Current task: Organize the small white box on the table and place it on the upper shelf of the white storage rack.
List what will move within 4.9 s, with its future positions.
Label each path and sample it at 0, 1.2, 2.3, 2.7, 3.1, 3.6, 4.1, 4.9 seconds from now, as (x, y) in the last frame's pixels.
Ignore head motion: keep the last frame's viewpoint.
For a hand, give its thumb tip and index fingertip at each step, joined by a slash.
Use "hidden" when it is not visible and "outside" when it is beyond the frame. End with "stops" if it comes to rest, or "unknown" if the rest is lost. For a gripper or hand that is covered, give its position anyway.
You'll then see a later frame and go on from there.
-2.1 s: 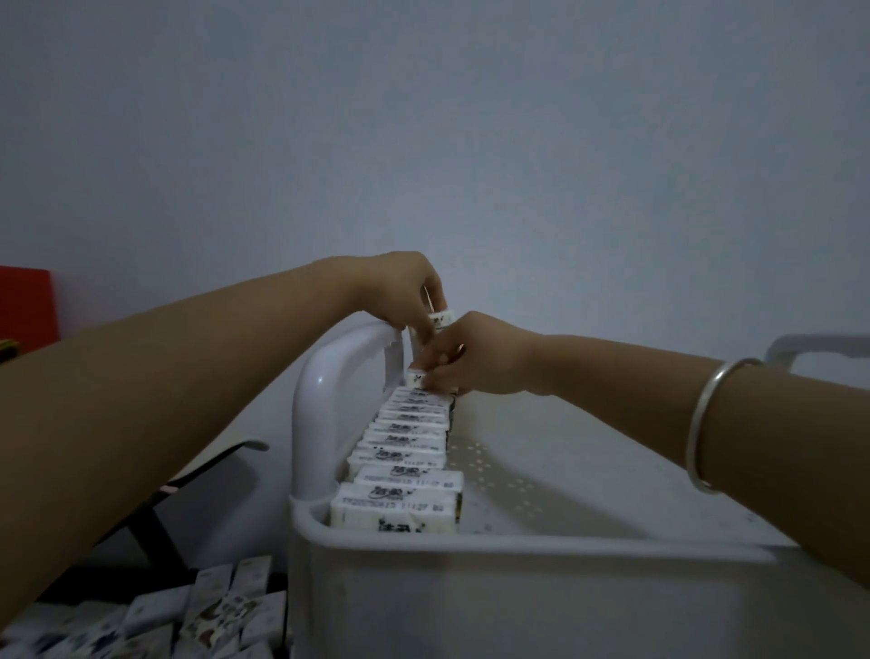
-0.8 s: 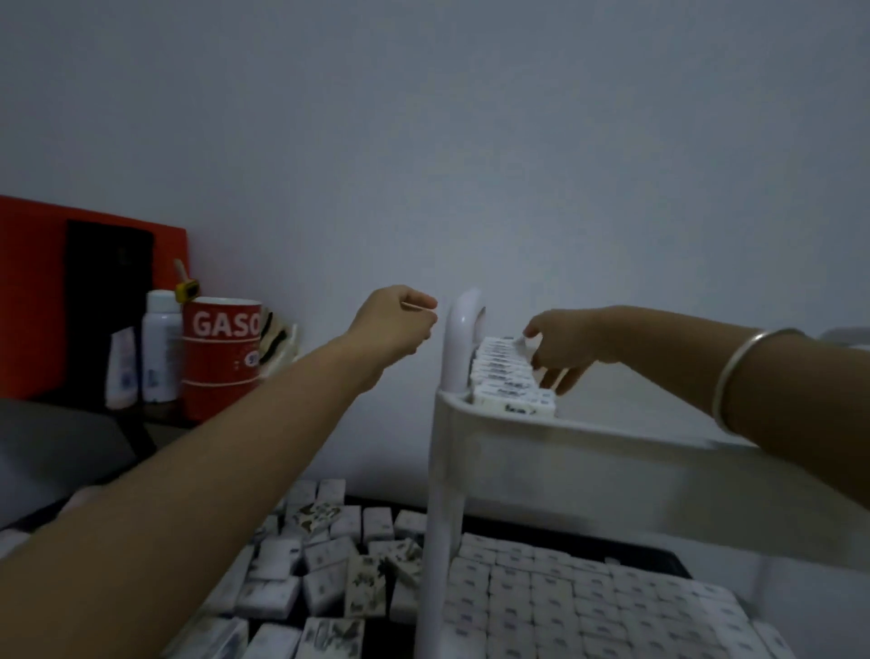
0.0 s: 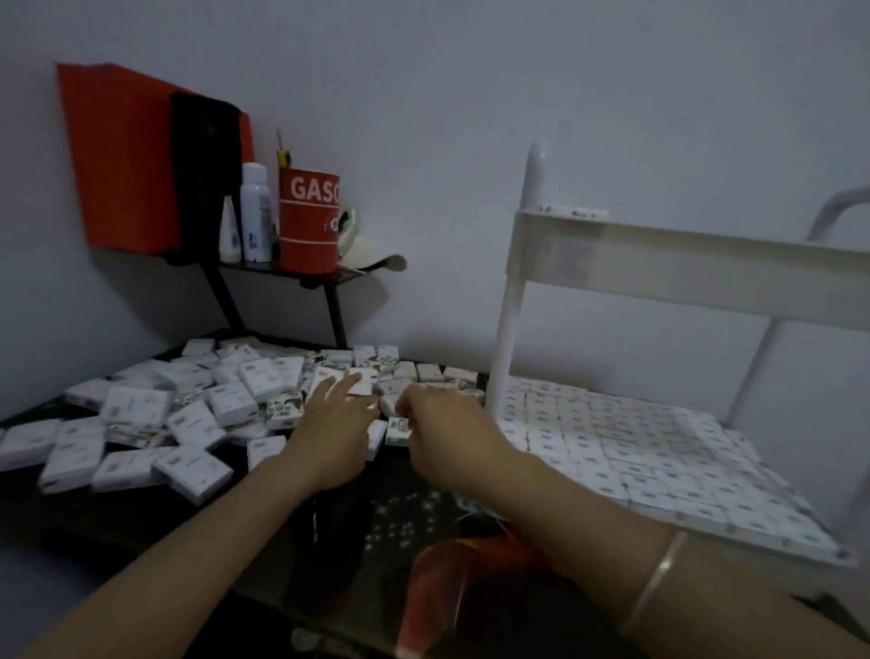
small white box with dark print: (398, 431) (425, 492) (638, 174) (588, 201) (585, 210) (556, 212) stops
small white box with striped border: (374, 436) (371, 478) hidden hidden (542, 189) hidden hidden hidden
left hand: (365, 427)/(385, 403) (375, 490)/(368, 455) (574, 164)/(569, 172) (562, 181)/(567, 194) (567, 199)/(558, 202) (576, 194)/(563, 194) (564, 145)/(559, 140) (592, 108)/(568, 119)
right hand: (412, 430)/(399, 396) (404, 485)/(417, 457) (640, 151)/(652, 157) (593, 175)/(602, 182) (579, 190)/(589, 183) (566, 207)/(566, 214) (580, 214)/(567, 226) (574, 239)/(570, 243)

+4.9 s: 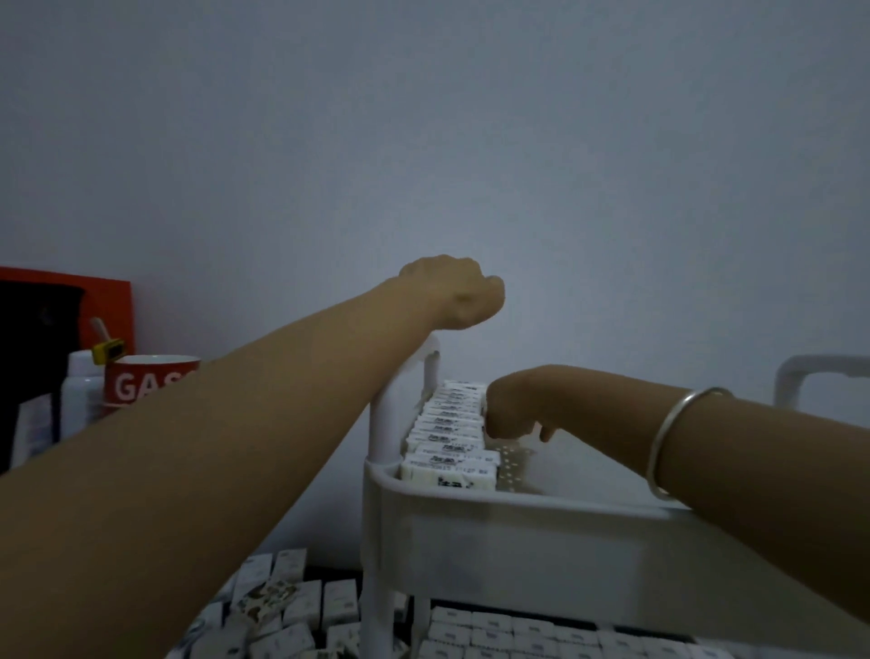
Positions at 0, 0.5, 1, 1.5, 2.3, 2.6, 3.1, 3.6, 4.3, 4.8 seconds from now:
small white box with striped border: hidden (531, 336) (542, 473) (531, 468) (545, 457) (550, 455) (561, 444) (534, 473) hidden hidden
left hand: (486, 279)/(465, 286) (539, 309)/(543, 274) (536, 411)/(586, 439) (467, 403)/(543, 392) (324, 606)/(393, 656) (354, 540)/(415, 573) (392, 470)/(466, 507) (331, 520)/(392, 561) outside outside
right hand: (495, 423)/(495, 421) (575, 388)/(559, 381) (595, 388)/(560, 406) (588, 439)/(543, 454) (541, 493)/(506, 475) (545, 478)/(519, 456) (541, 418)/(525, 404) (523, 408)/(529, 415) outside outside

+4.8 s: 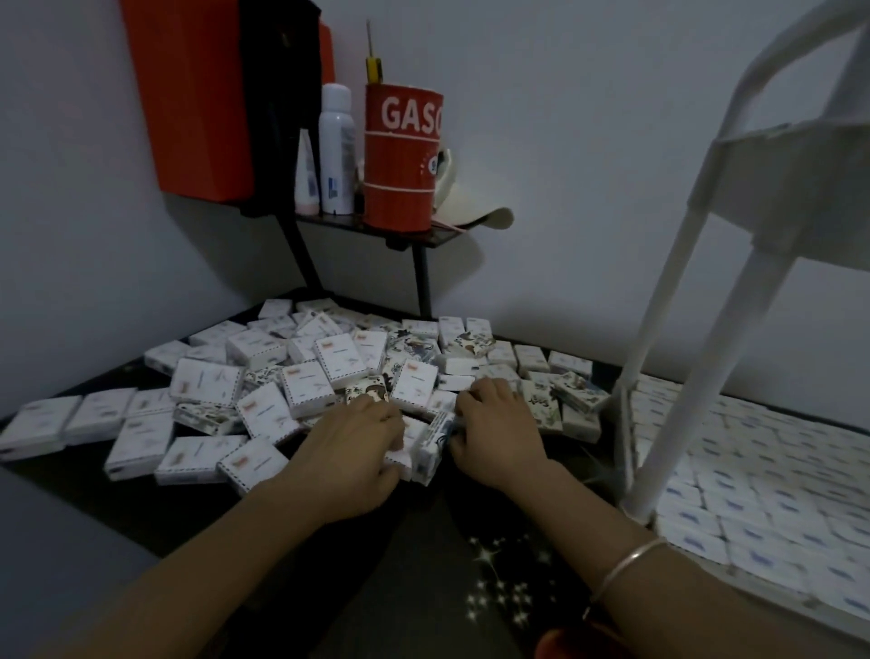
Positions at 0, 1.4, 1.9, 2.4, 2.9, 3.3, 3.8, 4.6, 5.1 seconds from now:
small white box with striped border: (404, 446) outside outside outside outside outside hidden hidden hidden
small white box with striped border: (459, 419) outside outside outside outside outside hidden hidden hidden
small white box with striped border: hidden (460, 405) (460, 405) (460, 405) (460, 405) (460, 405) (460, 405) (354, 480) (358, 473)
small white box with striped border: hidden hidden hidden hidden hidden hidden hidden (451, 380) (449, 361)
left hand: (403, 455)/(406, 439) (857, 23)/outside outside outside outside outside (450, 352)/(494, 380) (372, 472)/(362, 456) (382, 493)/(378, 437)
right hand: (451, 429)/(461, 403) outside outside outside outside outside (538, 407)/(506, 400) (452, 375)/(463, 363) (452, 367)/(452, 332)

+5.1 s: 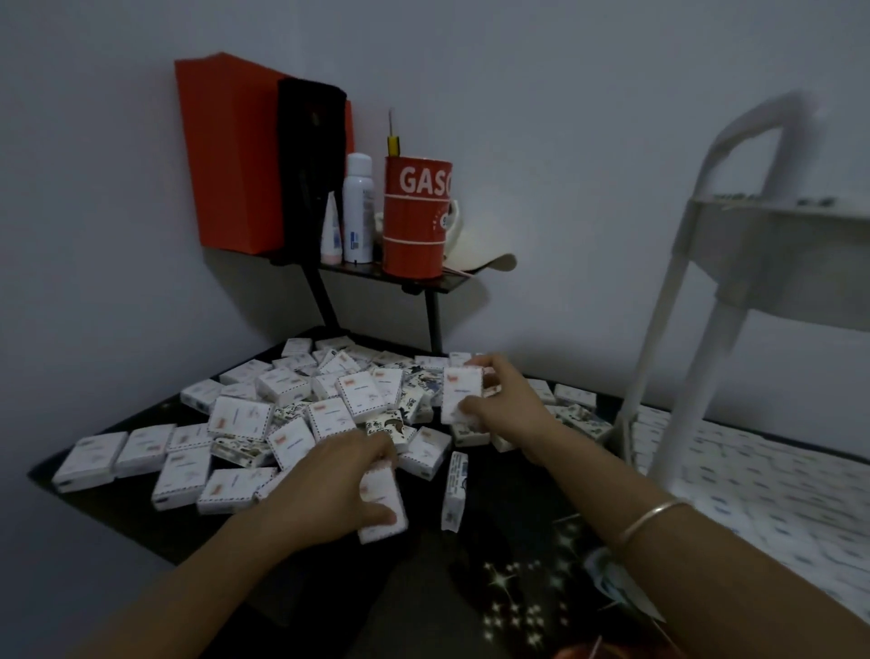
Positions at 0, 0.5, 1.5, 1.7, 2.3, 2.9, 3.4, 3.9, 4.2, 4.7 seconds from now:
small white box with striped border: (381, 501) (607, 239) (858, 172) (834, 208) hidden hidden hidden hidden hidden hidden
small white box with striped border: (462, 395) outside outside outside hidden hidden hidden hidden hidden hidden
left hand: (404, 519)/(399, 468) (587, 220)/(655, 160) outside (861, 202)/outside outside (456, 420)/(471, 397) (499, 369)/(500, 348) (498, 380)/(495, 387) (514, 394)/(514, 406) (448, 408)/(457, 416)
right hand: (465, 401)/(464, 369) outside outside/(856, 193) outside outside (467, 384)/(487, 361) (520, 380)/(535, 364) (513, 411)/(528, 394) (515, 443)/(533, 424) (499, 450)/(518, 449)

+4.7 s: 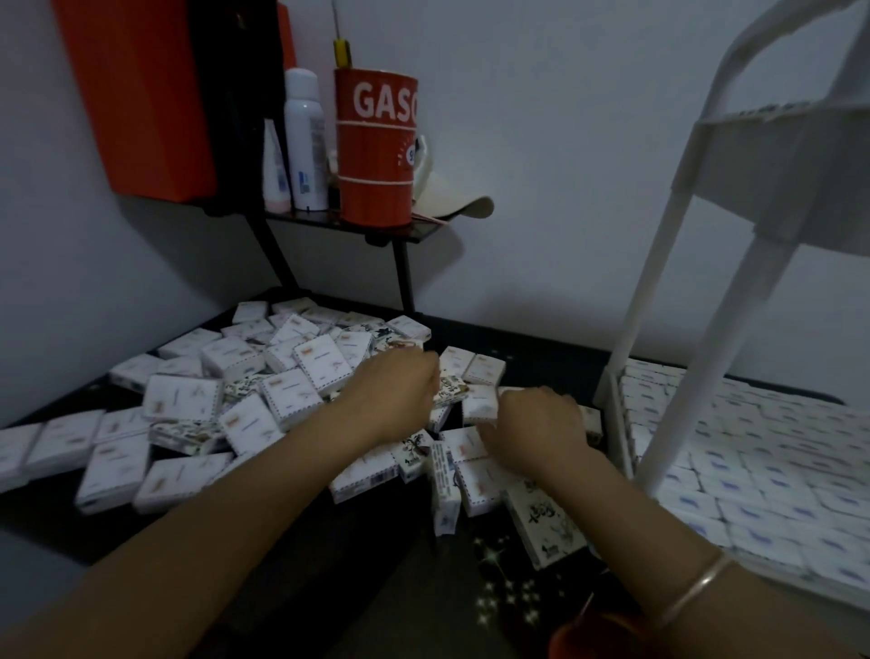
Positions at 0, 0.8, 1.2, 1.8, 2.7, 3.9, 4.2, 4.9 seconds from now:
small white box with striped border: (364, 474) (376, 464) (397, 314) outside (835, 142) hidden hidden hidden
small white box with striped border: (465, 443) (473, 419) (513, 368) outside outside hidden hidden hidden
small white box with striped border: hidden (249, 502) (249, 502) (249, 502) (249, 502) (249, 502) (249, 502) (268, 511)
small white box with striped border: (483, 484) (483, 484) (483, 484) (483, 484) (483, 484) (483, 484) (471, 488) (464, 438)
left hand: (425, 375)/(436, 382) (388, 472)/(376, 427) (417, 327)/(418, 288) outside outside (462, 443)/(488, 438) (367, 407)/(405, 404) (283, 487)/(256, 392)
right hand: (483, 416)/(502, 413) (464, 419)/(486, 364) (510, 364)/(529, 339) outside outside (539, 465)/(502, 442) (485, 498)/(460, 440) (442, 468)/(461, 396)

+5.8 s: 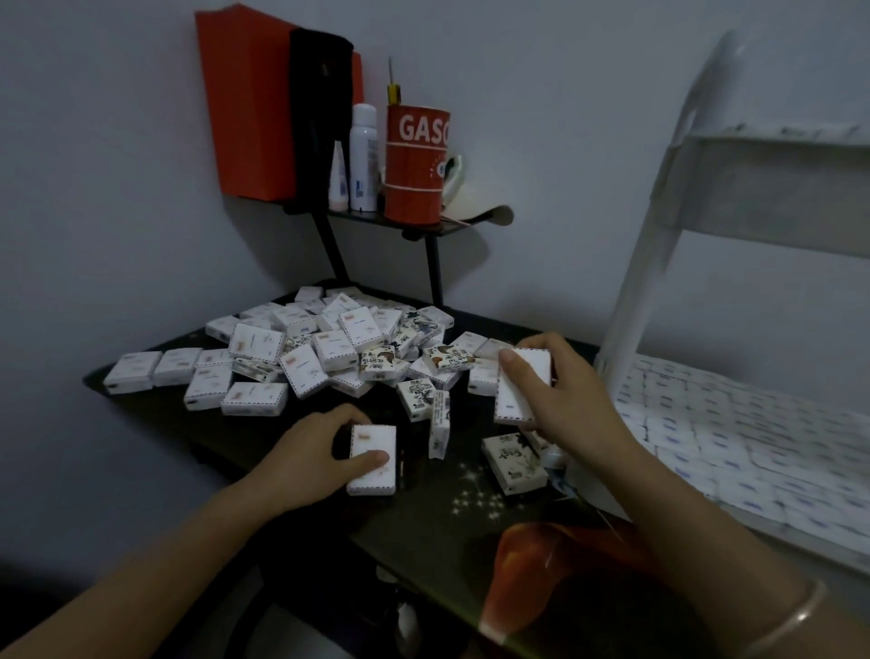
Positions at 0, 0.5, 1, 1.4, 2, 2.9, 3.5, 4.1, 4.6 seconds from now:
small white box with striped border: (372, 459) (628, 153) outside outside (795, 110) (825, 108) hidden hidden hidden
small white box with striped border: (523, 386) (783, 162) outside (792, 128) (764, 165) (826, 118) hidden hidden hidden
small white box with striped border: (484, 376) (484, 376) (484, 376) (484, 376) (484, 376) (484, 376) (484, 376) (476, 393) (471, 389)
small white box with striped border: (518, 377) (518, 377) (518, 377) (518, 377) (518, 377) (518, 377) (512, 373) (479, 437) (482, 440)
left hand: (383, 453)/(376, 427) (579, 163)/(608, 131) outside outside (771, 114)/(796, 88) outside (475, 346)/(490, 342) (473, 388)/(486, 366) (472, 394)/(482, 369)
right hand: (504, 347)/(511, 351) (766, 96)/(760, 111) outside (776, 112)/(793, 101) (800, 158)/(799, 170) outside (517, 399)/(524, 389) (482, 417)/(483, 391) (475, 427)/(470, 394)

